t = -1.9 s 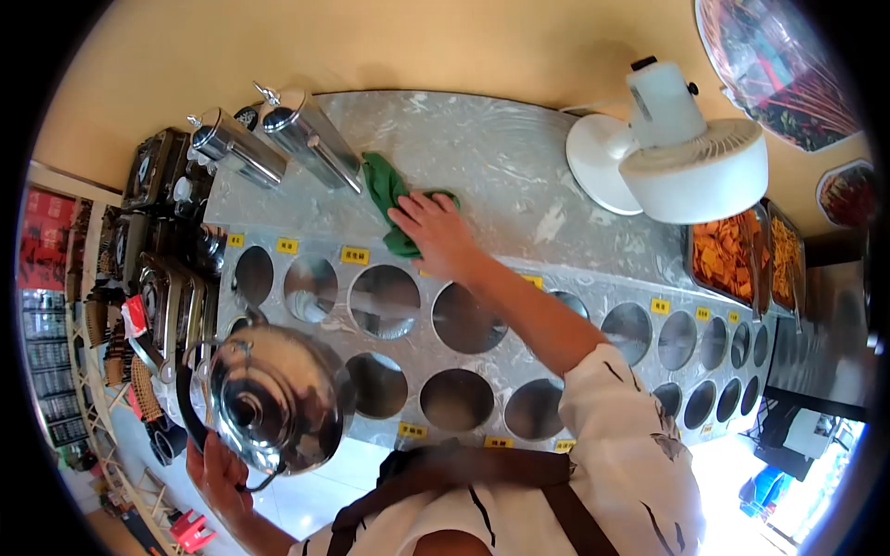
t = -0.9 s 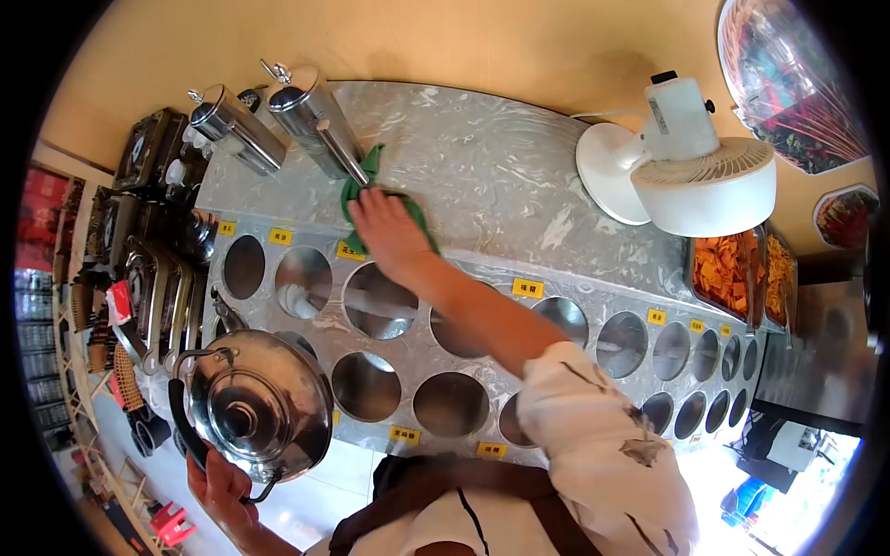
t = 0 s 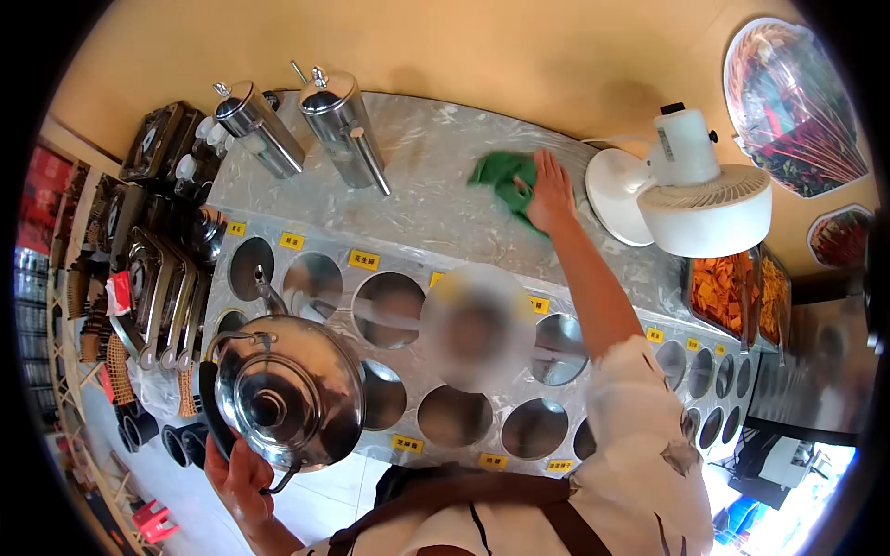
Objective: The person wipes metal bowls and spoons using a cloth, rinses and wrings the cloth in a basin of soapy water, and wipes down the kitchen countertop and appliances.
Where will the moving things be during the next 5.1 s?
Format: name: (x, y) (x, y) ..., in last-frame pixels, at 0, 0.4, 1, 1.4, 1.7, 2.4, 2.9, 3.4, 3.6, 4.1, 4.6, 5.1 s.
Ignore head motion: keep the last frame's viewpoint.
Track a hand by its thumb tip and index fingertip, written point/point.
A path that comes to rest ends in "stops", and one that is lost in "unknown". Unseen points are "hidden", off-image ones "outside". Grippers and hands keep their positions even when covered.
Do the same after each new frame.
green cleaning cloth: (509, 183) (438, 230) (635, 288) (536, 281) (633, 274) (619, 273) (596, 329) (450, 237) (430, 224) (407, 113) (332, 207) (463, 262)
large steel kettle with black handle: (288, 392) (311, 395) (472, 333) (431, 379) (425, 342) (562, 174) (549, 191) (547, 184) stops
steel oil pot with long spout: (341, 129) (341, 129) (341, 129) (341, 129) (341, 129) (341, 129) (341, 129) (351, 128) (345, 132) (266, 302) (244, 291) (270, 178)
left hand: (238, 440)/(237, 433) (275, 448)/(272, 434) (471, 458)/(466, 438) (454, 481)/(448, 458) (458, 438)/(443, 414) (640, 135)/(634, 149) (602, 127)/(586, 142) (386, 152)/(364, 150) (350, 145)/(348, 159) (234, 306)/(230, 317) (214, 314)/(216, 312) (220, 211)/(225, 238)
right hand: (512, 184)/(530, 155) (453, 274)/(445, 238) (647, 308)/(667, 285) (525, 295)/(530, 266) (650, 276)/(669, 257) (639, 318)/(643, 291) (607, 343)/(613, 316) (411, 269)/(425, 227) (404, 234)/(425, 207) (380, 112)/(401, 101) (328, 234)/(319, 198) (457, 286)/(455, 247)

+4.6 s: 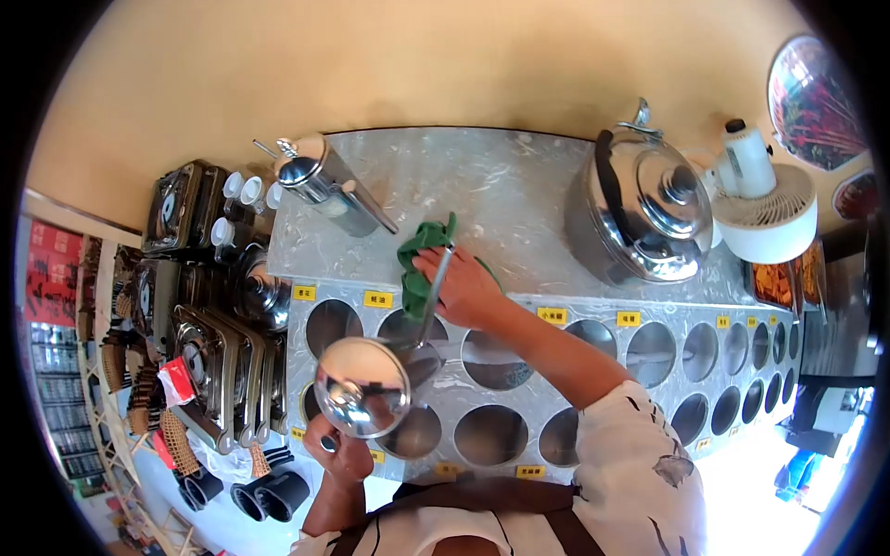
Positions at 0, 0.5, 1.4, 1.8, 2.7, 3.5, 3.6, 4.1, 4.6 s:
green cleaning cloth: (428, 261) (569, 294) (568, 306) (505, 256) (378, 163) (335, 243) (335, 243) (335, 243) (344, 164)
steel oil pot with long spout: (373, 381) (403, 262) (488, 156) (512, 157) stops
steel oil pot with long spout: (330, 186) (330, 186) (330, 186) (330, 186) (291, 320) (231, 384) stops
small black dish with white bits: (302, 157) (302, 157) (302, 157) (302, 157) (302, 157) (304, 155) (305, 155) (417, 151) (421, 152)
left hand: (354, 419)/(353, 415) (371, 323)/(379, 350) (472, 167)/(469, 201) (459, 242)/(430, 222) (261, 345)/(263, 348) (208, 404)/(215, 398) (206, 405)/(215, 401) (209, 402)/(221, 403) (210, 394)/(221, 400)
right hand: (439, 294)/(424, 259) (574, 321)/(572, 287) (558, 315)/(586, 282) (464, 292)/(471, 253) (350, 181)/(355, 152) (290, 177)/(301, 123) (290, 176)/(301, 124) (380, 174)/(418, 130) (331, 185)/(330, 156)

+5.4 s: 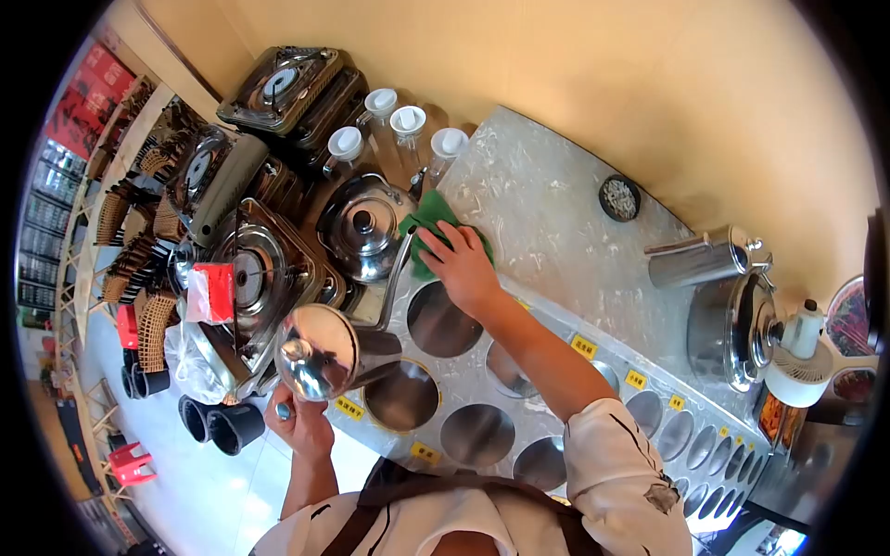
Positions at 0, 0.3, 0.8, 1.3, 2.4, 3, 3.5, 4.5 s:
green cleaning cloth: (438, 229) (558, 289) (486, 242) (512, 158) (684, 402) (591, 357) (454, 279) (403, 273)
steel oil pot with long spout: (334, 353) (351, 380) (309, 336) (311, 269) (570, 149) stops
left hand: (300, 389)/(307, 381) (314, 419)/(327, 418) (269, 376)/(278, 377) (254, 298)/(255, 275) (548, 128)/(543, 140) (390, 318)/(406, 318) (300, 373)/(324, 377) (270, 469)/(294, 468)
right hand: (443, 268)/(428, 253) (578, 348)/(566, 332) (495, 294)/(486, 285) (522, 169)/(522, 151) (693, 415)/(703, 404) (580, 362)/(596, 342) (433, 284)/(422, 267) (380, 300)/(373, 287)

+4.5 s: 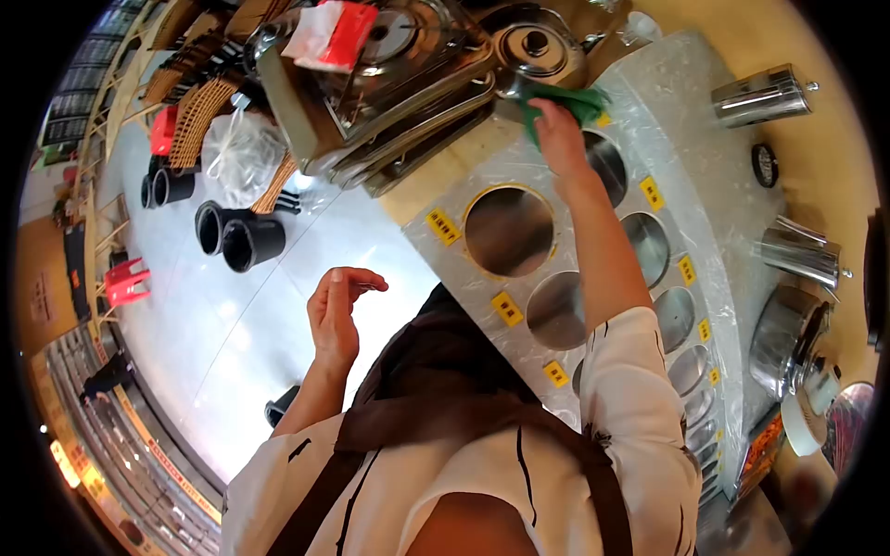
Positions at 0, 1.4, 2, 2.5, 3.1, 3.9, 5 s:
green cleaning cloth: (563, 108) (525, 190) (486, 279) (560, 444) (536, 317) (653, 334) (655, 327)
left hand: (334, 270)/(368, 278) (314, 257)/(334, 270) (362, 181)/(377, 200) (423, 184)/(431, 203) (454, 219)/(454, 234) (497, 306)/(512, 271) (505, 317)/(524, 269)
right hand: (540, 120)/(538, 103) (519, 206)/(525, 178) (487, 294)/(509, 277) (548, 449)/(573, 454) (499, 326)/(514, 303) (635, 328)/(654, 326) (642, 370)/(659, 347)

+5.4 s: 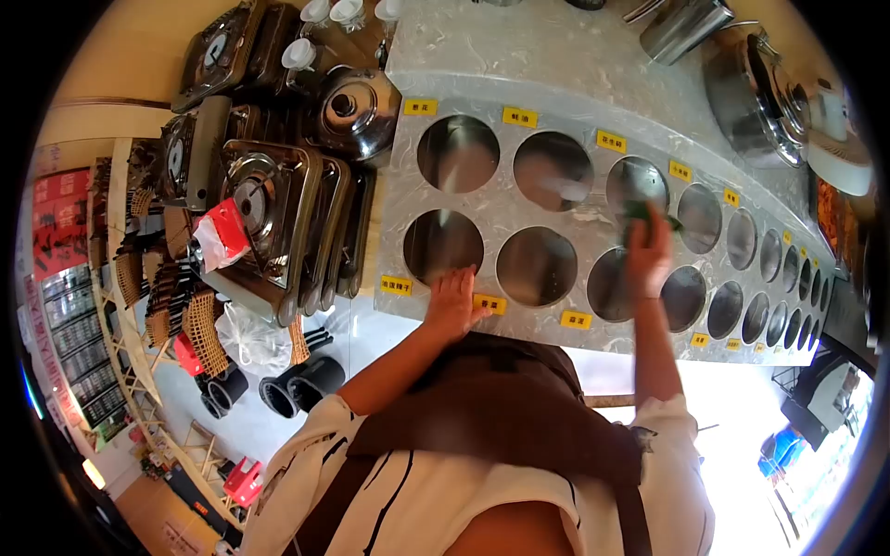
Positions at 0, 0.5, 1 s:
green cleaning cloth: (645, 220) (512, 111) (636, 143)
right hand: (637, 224)/(647, 206) (479, 133)/(469, 120) (634, 167)/(620, 154)

